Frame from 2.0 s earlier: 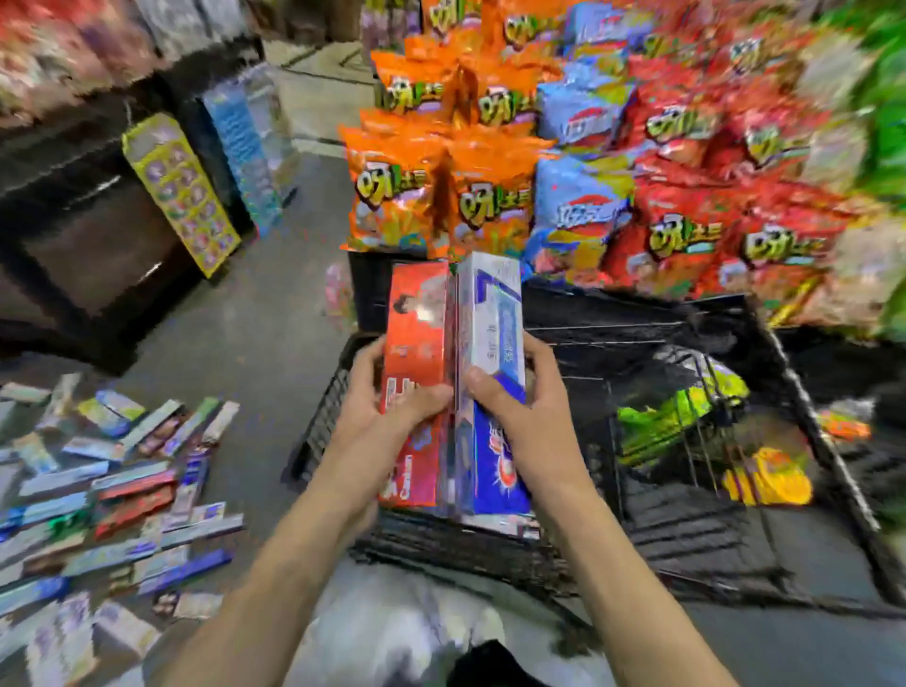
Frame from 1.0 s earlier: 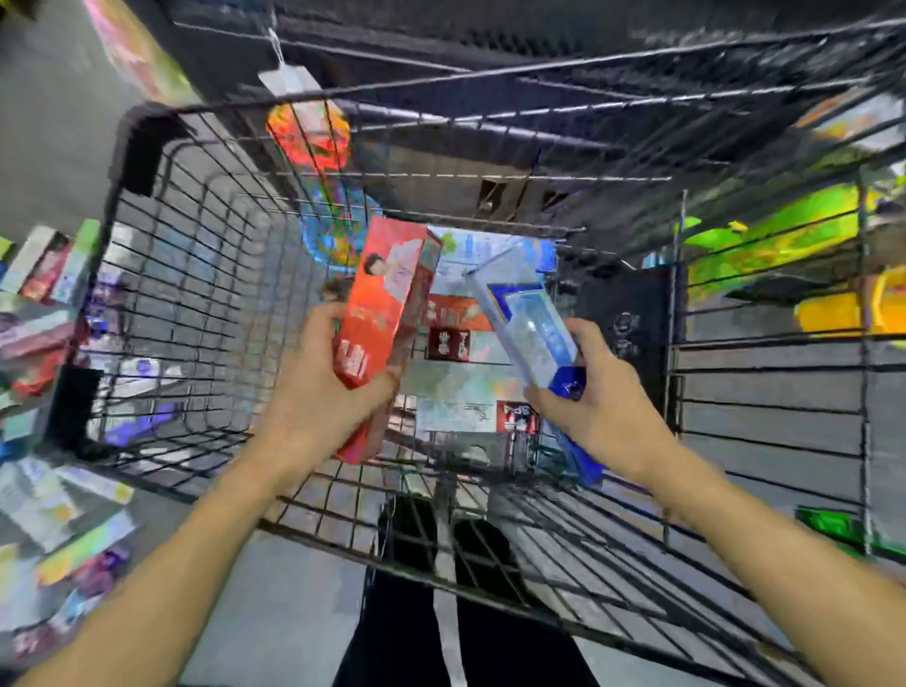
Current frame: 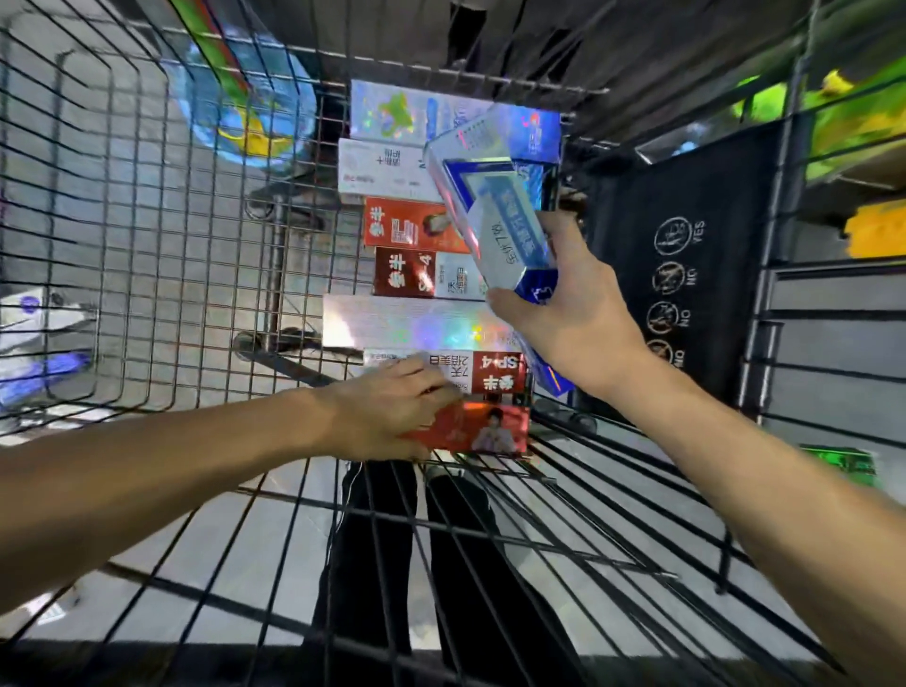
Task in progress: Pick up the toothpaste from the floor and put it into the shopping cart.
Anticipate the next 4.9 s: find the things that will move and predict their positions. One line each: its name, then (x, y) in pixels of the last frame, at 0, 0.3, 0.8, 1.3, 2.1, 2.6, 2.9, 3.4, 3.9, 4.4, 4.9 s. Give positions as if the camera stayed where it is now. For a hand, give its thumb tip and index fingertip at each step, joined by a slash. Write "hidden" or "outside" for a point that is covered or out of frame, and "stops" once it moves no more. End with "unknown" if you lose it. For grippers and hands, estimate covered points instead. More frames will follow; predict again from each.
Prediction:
red Canban toothpaste box: (456, 426) (454, 430) (432, 427) stops
blue and silver Crest toothpaste box: (503, 244) (481, 256) (463, 258) (445, 265) (443, 275) (450, 260) (419, 228) (349, 115) (418, 107) (433, 94) (392, 70)
left hand: (430, 454)/(458, 387) (434, 435)/(451, 393) (368, 419)/(353, 411) (370, 399)/(359, 410) (370, 395)/(363, 387) (362, 375)/(358, 360) (189, 206)/(187, 166) outside (110, 173)/(52, 65) (227, 154)/(184, 43) (54, 140)/outside
right hand: (493, 291)/(515, 228) (477, 302)/(497, 224) (461, 301)/(481, 231) (446, 305)/(464, 239) (442, 312)/(463, 242) (454, 305)/(461, 235) (427, 271)/(424, 221) (360, 176)/(371, 107) (440, 150)/(442, 83) (468, 131)/(451, 70) (211, 93)/(229, 20)

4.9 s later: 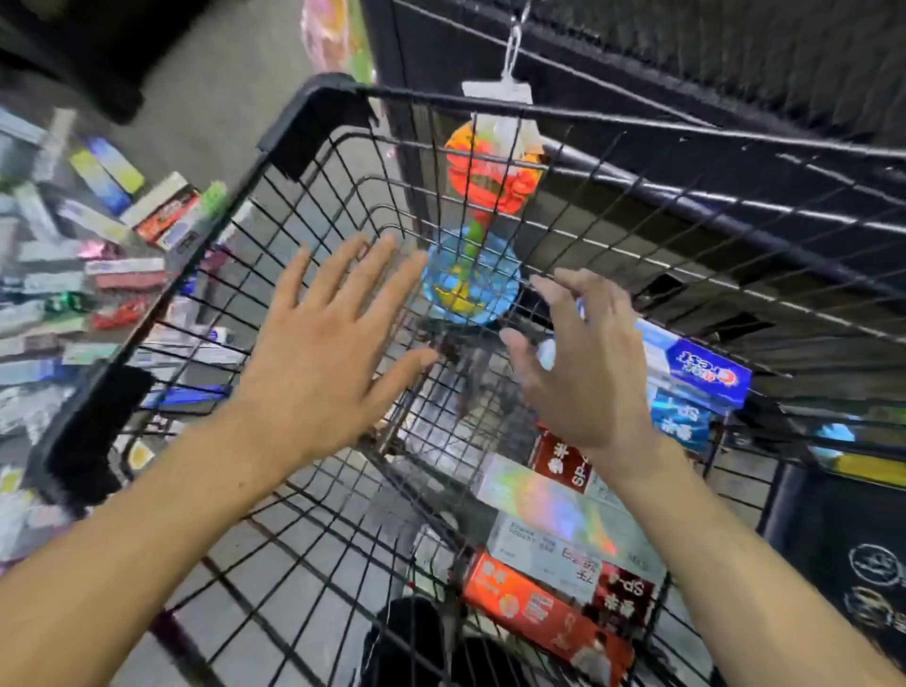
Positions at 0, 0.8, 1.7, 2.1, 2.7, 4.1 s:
maroon and white SP-2 toothpaste box: hidden hidden (52, 571) (46, 574) (70, 584) hidden
left hand: (429, 346)/(409, 257) outside (66, 559)/(47, 560) (44, 568)/(47, 575) (27, 587)/(52, 570) unknown
right hand: (515, 324)/(544, 283) outside (67, 527)/(69, 495) (88, 513)/(80, 483) (80, 524)/(80, 499) unknown

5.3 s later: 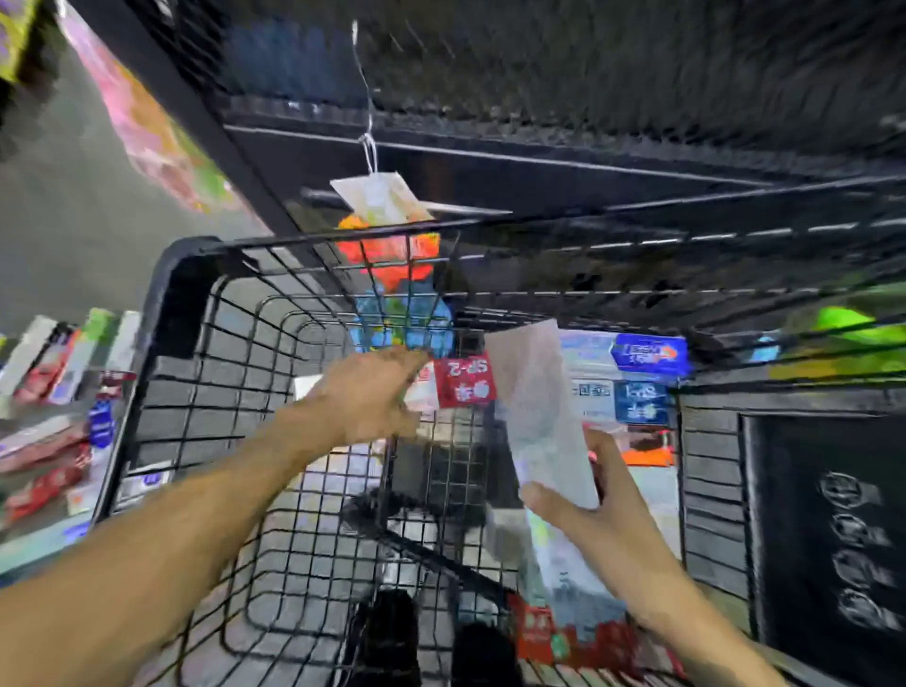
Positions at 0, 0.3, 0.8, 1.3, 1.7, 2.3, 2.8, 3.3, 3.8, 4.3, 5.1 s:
maroon and white SP-2 toothpaste box: (403, 385) (410, 360) (396, 349) (388, 358) stops
pale pink iridescent toothpaste box: (549, 460) (525, 489) (502, 490) (423, 479) (330, 442) (365, 430) (352, 417) (391, 422) stops
left hand: (423, 409)/(433, 347) (429, 377)/(441, 315) (354, 391)/(393, 331) (240, 379)/(185, 277) (235, 380)/(171, 282) (242, 385)/(194, 297) (239, 386)/(196, 303) (234, 383)/(188, 293) outside outside outside
right hand: (530, 496)/(552, 444) (520, 538)/(534, 482) (498, 532)/(511, 472) (429, 487)/(456, 439) (353, 449)/(376, 375) (386, 445)/(379, 384) (400, 424)/(363, 375) (345, 418)/(340, 351) outside outside outside/(40, 663)

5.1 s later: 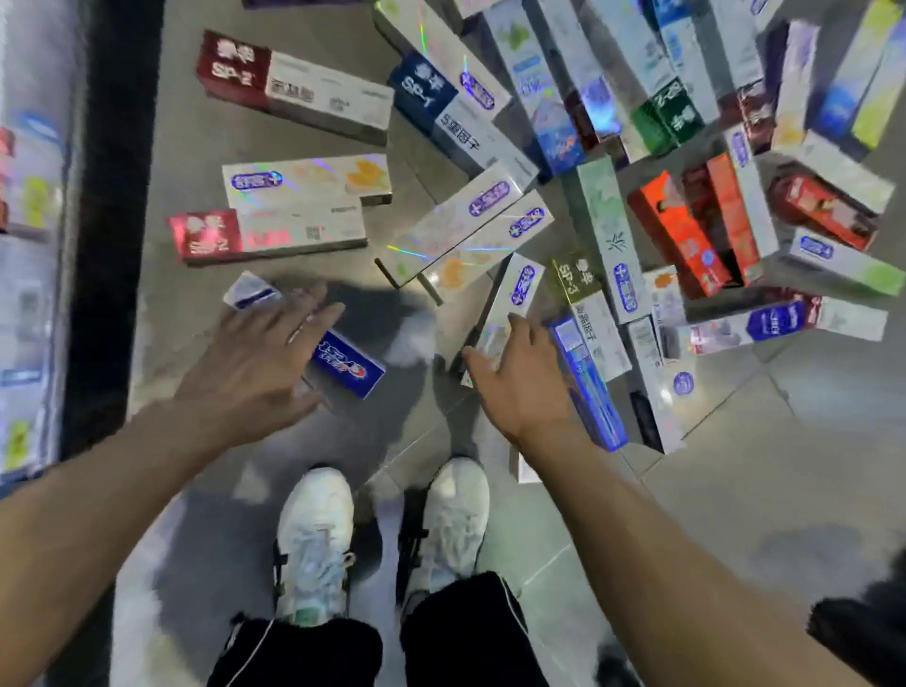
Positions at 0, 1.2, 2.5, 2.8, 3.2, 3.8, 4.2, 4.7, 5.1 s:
blue and silver Crest toothpaste box: (306, 337) (525, 302) hidden hidden hidden outside outside outside outside
white toothpaste box with orange print: (503, 314) (718, 333) hidden hidden hidden outside outside outside outside
left hand: (317, 400)/(331, 314) (642, 140)/(579, 157) unknown
right hand: (469, 351)/(512, 320) (630, 326)/(736, 260) unknown

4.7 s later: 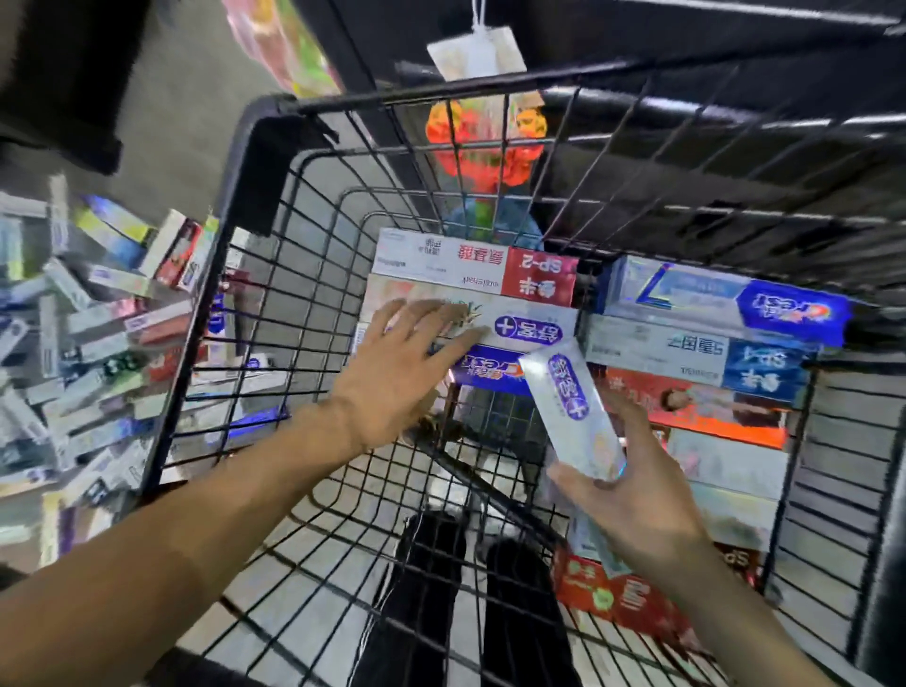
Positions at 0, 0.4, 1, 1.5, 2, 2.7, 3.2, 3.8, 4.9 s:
white toothpaste box with orange print: (582, 439) (478, 427) (414, 404) (406, 398) (450, 407) stops
bright blue Crest toothpaste box: (243, 424) (243, 424) (243, 424) (243, 424) (243, 424) (243, 424) (243, 424) (243, 424) (268, 461)
left hand: (420, 397)/(465, 322) (294, 349)/(252, 229) (287, 349)/(243, 240) (292, 351)/(242, 240) (76, 321)/(54, 257) outside outside/(13, 539) (165, 500)/(160, 497) (249, 454)/(254, 460)
right hand: (551, 469)/(587, 389) (484, 477)/(493, 398) (437, 446)/(433, 390) (424, 424)/(428, 376) (116, 248)/(130, 172) outside (42, 503)/(62, 457) (214, 454)/(213, 429) (249, 450)/(260, 441)

